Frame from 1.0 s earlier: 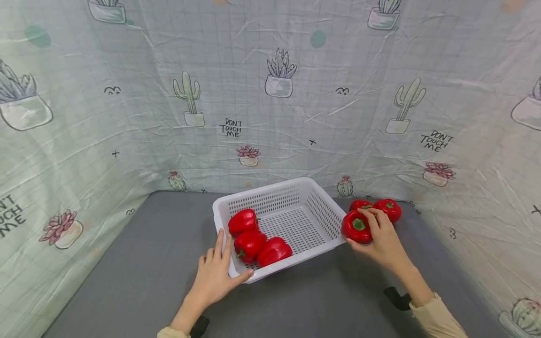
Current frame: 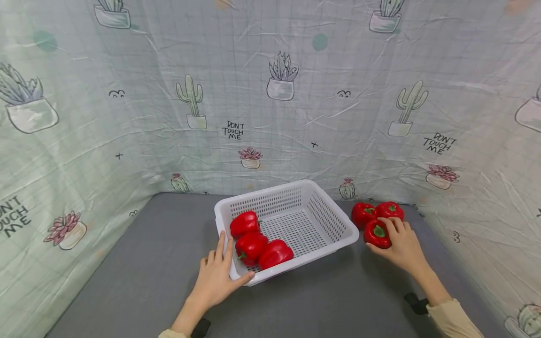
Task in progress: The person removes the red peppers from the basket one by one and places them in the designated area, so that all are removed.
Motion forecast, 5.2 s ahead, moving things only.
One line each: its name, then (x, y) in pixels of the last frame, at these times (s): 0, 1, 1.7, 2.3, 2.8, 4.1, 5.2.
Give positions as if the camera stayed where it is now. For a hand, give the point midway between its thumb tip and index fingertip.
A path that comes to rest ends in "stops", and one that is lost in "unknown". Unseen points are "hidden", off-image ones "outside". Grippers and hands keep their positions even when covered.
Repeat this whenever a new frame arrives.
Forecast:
right hand: (374, 234) (371, 234) (368, 236) (369, 236) (369, 233) (288, 205) (249, 210)

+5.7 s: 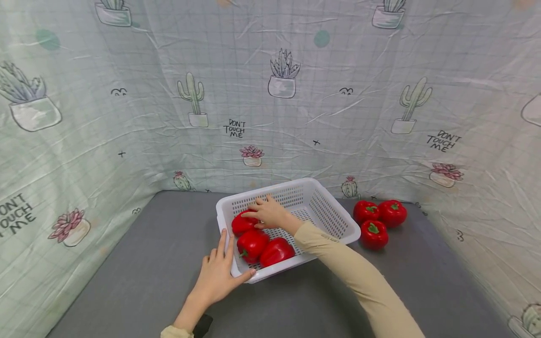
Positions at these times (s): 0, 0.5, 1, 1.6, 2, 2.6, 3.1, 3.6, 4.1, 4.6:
red bell pepper: (245, 222) (247, 222) (250, 223) (259, 219) (265, 216) (268, 213) (272, 213) (283, 215) (302, 222) (326, 227)
right hand: (247, 222) (249, 221) (252, 221) (257, 222) (259, 220) (261, 218) (264, 220) (273, 222) (291, 223) (316, 227)

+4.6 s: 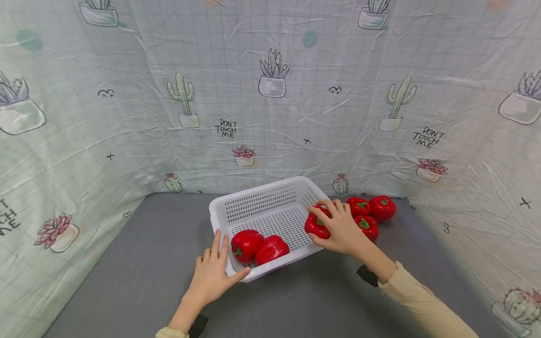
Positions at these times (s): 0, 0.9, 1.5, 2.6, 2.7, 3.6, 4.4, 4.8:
red bell pepper: (318, 223) (359, 223) (384, 225) (391, 222) (390, 223) stops
right hand: (308, 224) (355, 220) (380, 221) (393, 218) (393, 218) (388, 221) (386, 225) (385, 225)

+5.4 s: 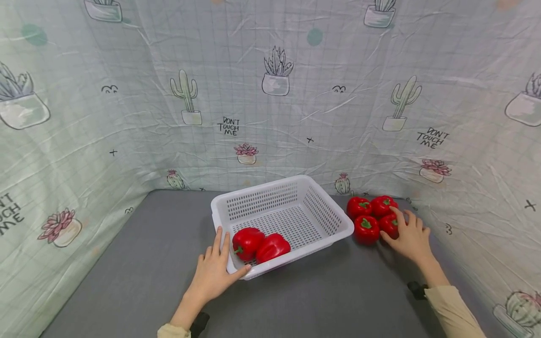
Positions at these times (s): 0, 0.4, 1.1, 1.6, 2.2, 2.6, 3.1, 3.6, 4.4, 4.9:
red bell pepper: (273, 248) (273, 248) (273, 248) (273, 248) (273, 248) (273, 248) (271, 248) (272, 247) (278, 236) (278, 233)
right hand: (387, 221) (372, 218) (325, 229) (294, 234) (275, 231) (269, 237) (268, 242) (271, 244) (271, 237) (272, 234)

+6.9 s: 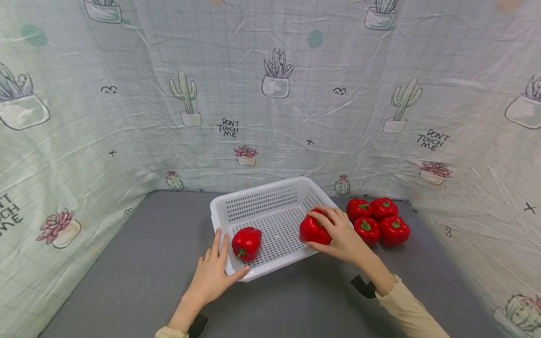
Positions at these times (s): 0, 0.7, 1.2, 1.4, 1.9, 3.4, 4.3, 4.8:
red bell pepper: (316, 229) (334, 238) (350, 243) (354, 247) (363, 247) (367, 251) stops
right hand: (307, 231) (325, 240) (346, 243) (349, 246) (359, 245) (363, 250) (367, 253) (368, 253)

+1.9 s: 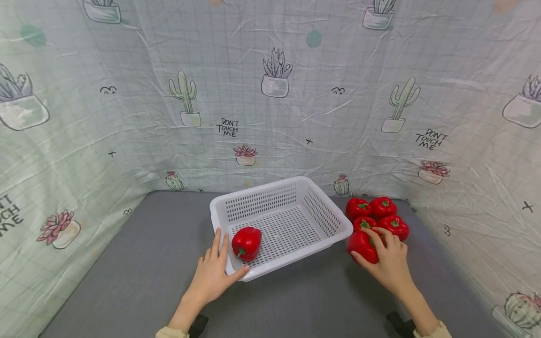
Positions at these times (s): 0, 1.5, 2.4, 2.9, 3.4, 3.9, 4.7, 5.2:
right hand: (358, 244) (363, 249) (367, 252) (367, 252) (367, 250) (356, 239) (313, 237) (288, 235)

